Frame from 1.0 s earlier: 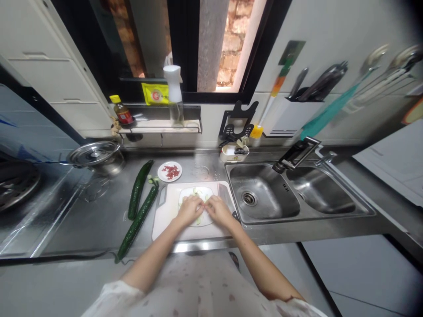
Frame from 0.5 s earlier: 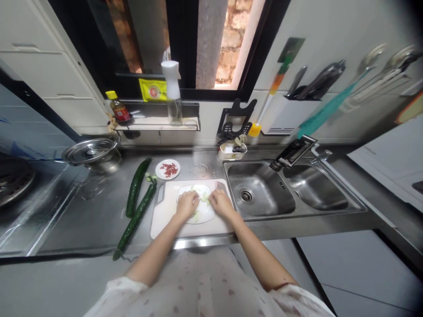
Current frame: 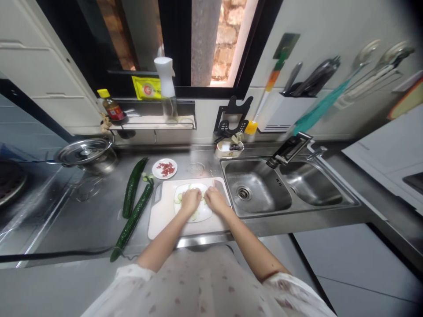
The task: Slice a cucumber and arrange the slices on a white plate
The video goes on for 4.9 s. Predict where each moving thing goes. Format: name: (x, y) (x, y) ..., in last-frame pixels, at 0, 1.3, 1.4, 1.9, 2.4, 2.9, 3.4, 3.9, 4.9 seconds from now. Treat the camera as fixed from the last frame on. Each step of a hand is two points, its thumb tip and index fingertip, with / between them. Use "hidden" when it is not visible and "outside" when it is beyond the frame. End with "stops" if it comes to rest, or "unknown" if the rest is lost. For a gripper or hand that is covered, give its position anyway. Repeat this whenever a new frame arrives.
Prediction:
left hand: (199, 194)/(200, 195) (200, 193)/(200, 194) (200, 194)/(200, 194) (202, 195)/(201, 195) (172, 176)/(172, 174) (162, 174)/(163, 171) (161, 172)/(164, 168) (158, 174)/(160, 171) unknown

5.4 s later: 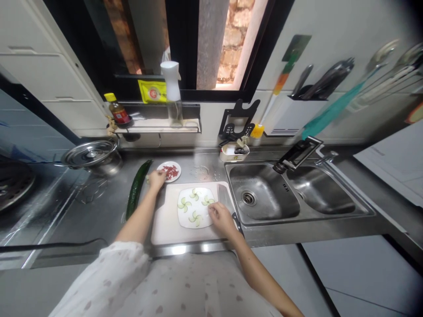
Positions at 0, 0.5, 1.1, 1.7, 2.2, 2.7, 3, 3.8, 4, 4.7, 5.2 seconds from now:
right hand: (211, 209)/(208, 210) (200, 193)/(198, 195) (191, 185)/(189, 186) (196, 197)/(195, 199) (199, 217)/(199, 221) (197, 216)/(198, 220) stops

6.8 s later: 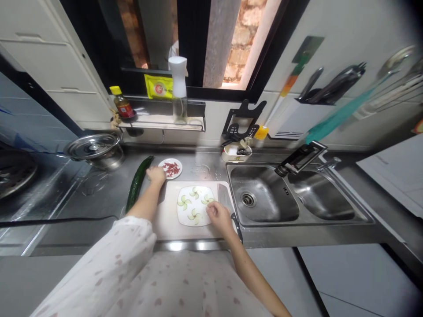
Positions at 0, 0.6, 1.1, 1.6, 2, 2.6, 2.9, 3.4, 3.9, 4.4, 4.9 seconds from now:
left hand: (163, 173)/(162, 172) (164, 170)/(162, 172) (175, 172)/(175, 173) (185, 181)/(183, 185) (187, 186)/(185, 191) (187, 190)/(187, 193) (185, 190)/(184, 191) (183, 195)/(182, 196) (179, 195)/(179, 190) (179, 200)/(178, 198) (180, 200)/(178, 200)
right hand: (209, 208)/(208, 209) (208, 207)/(207, 208) (205, 204)/(203, 205) (193, 184)/(190, 184) (188, 188)/(187, 187) (190, 189)/(188, 190) (191, 189)/(191, 189) (187, 194)/(187, 194) (188, 196)/(187, 197) (188, 200)/(188, 202) (186, 200)/(187, 203)

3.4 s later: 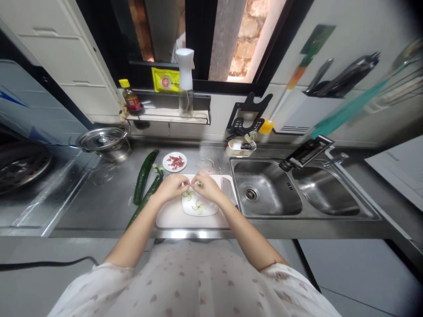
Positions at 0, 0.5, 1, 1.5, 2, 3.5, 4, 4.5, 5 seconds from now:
right hand: (193, 185)/(192, 185) (193, 187)/(192, 187) (193, 191)/(193, 193) stops

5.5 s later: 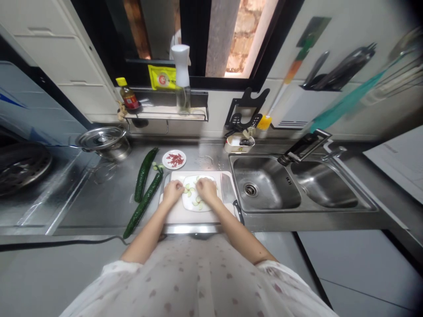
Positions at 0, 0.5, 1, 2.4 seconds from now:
left hand: (183, 188)/(181, 187) (176, 192)/(174, 191) (180, 198)/(178, 194) (181, 202)/(176, 190)
right hand: (199, 184)/(199, 185) (228, 188)/(225, 189) (219, 203)/(220, 197) (219, 198)/(222, 190)

